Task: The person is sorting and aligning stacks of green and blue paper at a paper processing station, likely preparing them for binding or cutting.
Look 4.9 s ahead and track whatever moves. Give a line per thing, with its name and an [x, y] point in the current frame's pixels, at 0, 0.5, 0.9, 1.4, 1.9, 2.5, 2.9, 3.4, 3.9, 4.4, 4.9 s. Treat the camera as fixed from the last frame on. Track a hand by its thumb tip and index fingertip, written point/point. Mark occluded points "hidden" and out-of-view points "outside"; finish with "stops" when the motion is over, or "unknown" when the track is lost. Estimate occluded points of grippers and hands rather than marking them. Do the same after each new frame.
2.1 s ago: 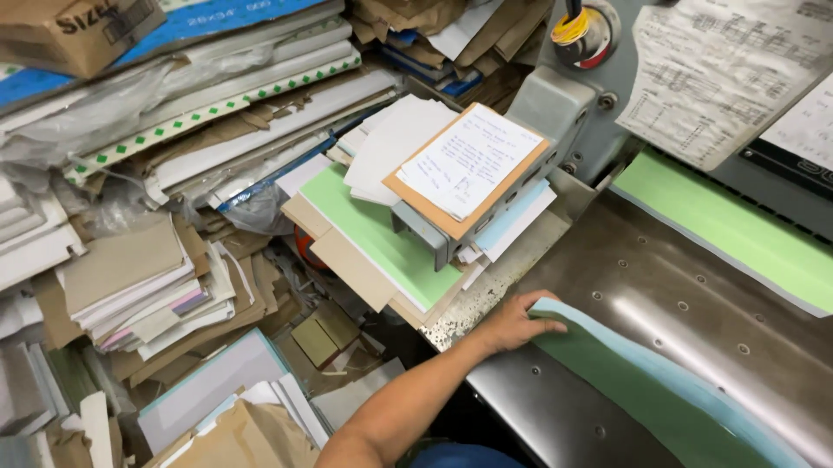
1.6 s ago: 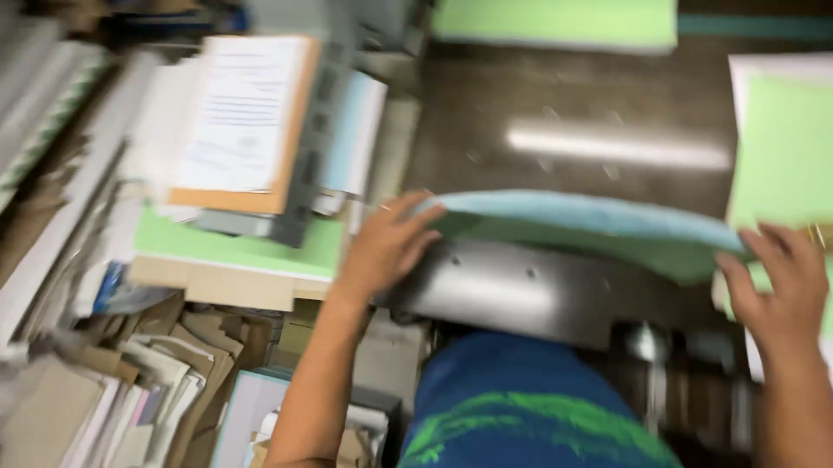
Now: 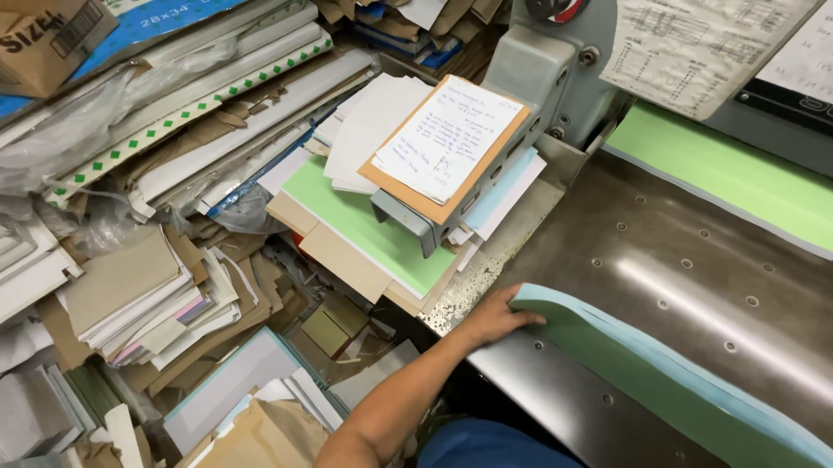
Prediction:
stack of blue sheets with green cover: [677, 383] [680, 394] [742, 394] [734, 414] [701, 426] [618, 438] [608, 452] [736, 344] [758, 193] [734, 164] [721, 159]
left hand: [543, 320]/[545, 292] [664, 345]/[657, 327] [758, 340]/[776, 313] outside/[635, 449] [572, 460]/[570, 406] [466, 426]/[467, 393] [469, 394]/[479, 369] [557, 248]/[584, 256] [595, 155]/[652, 156] [595, 146]/[638, 142] [668, 152]/[666, 158]

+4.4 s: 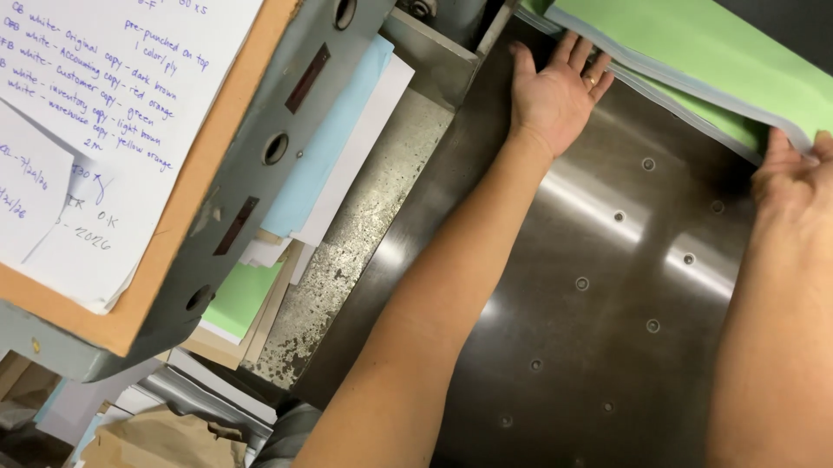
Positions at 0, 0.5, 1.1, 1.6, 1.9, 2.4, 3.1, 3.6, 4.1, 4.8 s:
stack of blue sheets with green cover: [722, 58] [710, 41] [779, 88] [801, 89] outside outside outside outside outside outside
left hand: [514, 41]/[584, 23] [628, 38]/[622, 41] [609, 21]/[607, 35] [612, 39]/[572, 24] [643, 28]/[623, 12] [781, 180]/[829, 128] [808, 162]/[794, 127] [820, 161]/[799, 142] [808, 155]/[811, 136] [765, 182]/[807, 133]
right hand: [825, 138]/[813, 123] [819, 108]/[770, 106] [769, 150]/[779, 144] [779, 158]/outside [795, 189]/outside outside outside outside outside outside

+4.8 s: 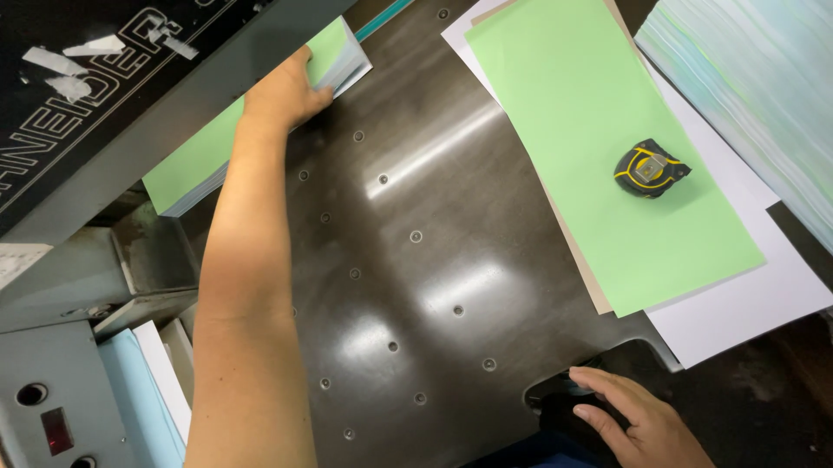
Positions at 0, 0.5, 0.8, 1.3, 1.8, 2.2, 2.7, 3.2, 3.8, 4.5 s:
stack of blue sheets with green cover: [234, 130] [231, 124] [264, 130] stops
brown card bundle with yellow rubber band: hidden hidden outside outside outside outside [472, 299] [518, 350] stops
left hand: [330, 95]/[304, 56] [320, 95]/[298, 62] [323, 107]/[270, 60] [733, 254]/[745, 177] outside outside [478, 313]/[449, 279] outside outside outside
right hand: [576, 406]/[573, 374] [593, 413]/[592, 379] [666, 447]/[651, 407] outside outside outside outside unknown

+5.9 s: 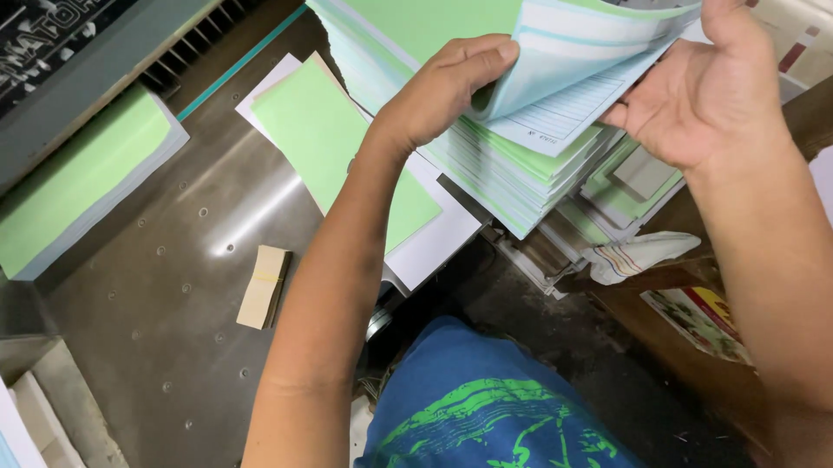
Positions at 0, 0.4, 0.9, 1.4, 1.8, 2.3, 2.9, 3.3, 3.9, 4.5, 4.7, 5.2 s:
stack of blue sheets with green cover: [508, 32] [526, 18] [563, 47] [591, 112] [299, 310] [212, 357] [259, 323] [247, 335] [265, 371] [281, 407] [275, 408] [191, 382]
brown card bundle with yellow rubber band: [264, 286] [264, 286] [264, 286] [264, 286] [264, 286] [264, 286] [396, 127] hidden hidden hidden hidden hidden
left hand: [512, 47]/[523, 78] [441, 132]/[468, 131] [421, 14]/[471, 2] [420, 107]/[385, 67] [202, 323]/[173, 303] [144, 334]/[129, 302] [236, 273]/[224, 238] [190, 339]/[141, 327] outside outside outside outside
right hand: outside [632, 51]/outside unknown

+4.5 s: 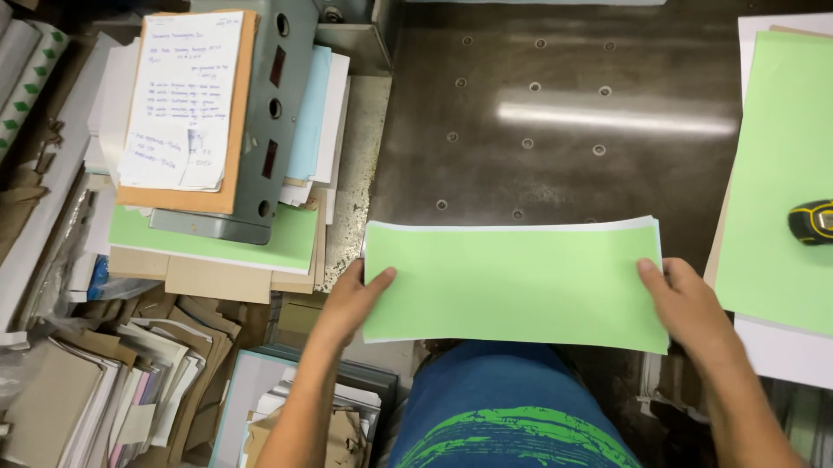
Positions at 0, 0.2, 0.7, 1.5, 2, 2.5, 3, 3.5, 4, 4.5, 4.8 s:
stack of blue sheets with green cover: [514, 282] [504, 275] [551, 217] [536, 236] [542, 238] [552, 238] [551, 243] [522, 253] [539, 210] [516, 211] [504, 222]
left hand: [392, 272]/[384, 268] [409, 274]/[395, 272] [384, 251]/[372, 217] [381, 249]/[357, 214] [381, 248]/[327, 191] [386, 245]/[357, 203] [387, 252]/[373, 240] [387, 260]/[368, 235] [460, 115]/[466, 107] [508, 296]/[519, 297] [497, 311]/[478, 284]
right hand: [646, 262]/[645, 275] [603, 276]/[622, 275] [706, 255]/[710, 233] [676, 250]/[706, 215] [686, 267]/[739, 197] [701, 274]/[710, 215] [716, 273]/[702, 243] [663, 268]/[673, 234] [599, 274]/[586, 268] [584, 300]/[570, 289] [630, 252]/[565, 279]

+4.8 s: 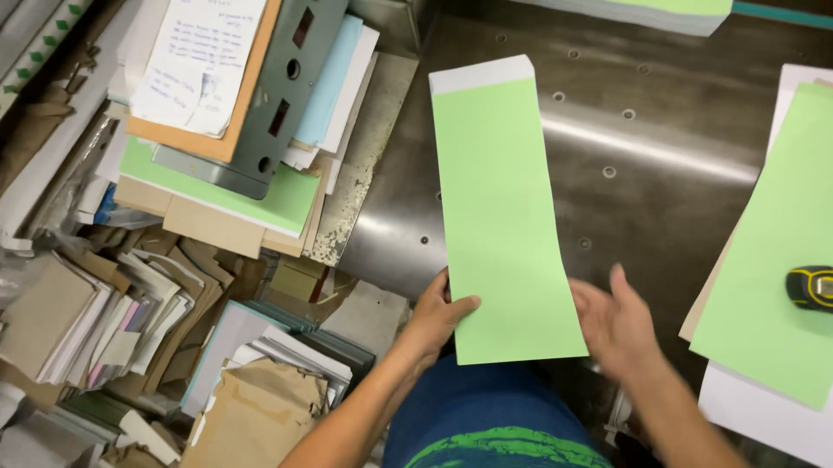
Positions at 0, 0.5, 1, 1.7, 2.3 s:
stack of blue sheets with green cover: [501, 214] [481, 230] [472, 229] [466, 116] [459, 127]
left hand: [475, 297]/[463, 269] [453, 196]/[452, 192] [441, 173]/[441, 180] [398, 144]/[395, 101] [394, 159]/[403, 132]
right hand: [616, 266]/[549, 281] [508, 214]/[511, 168] [469, 170]/[473, 157] [513, 128]/[497, 100] [515, 140]/[499, 109]

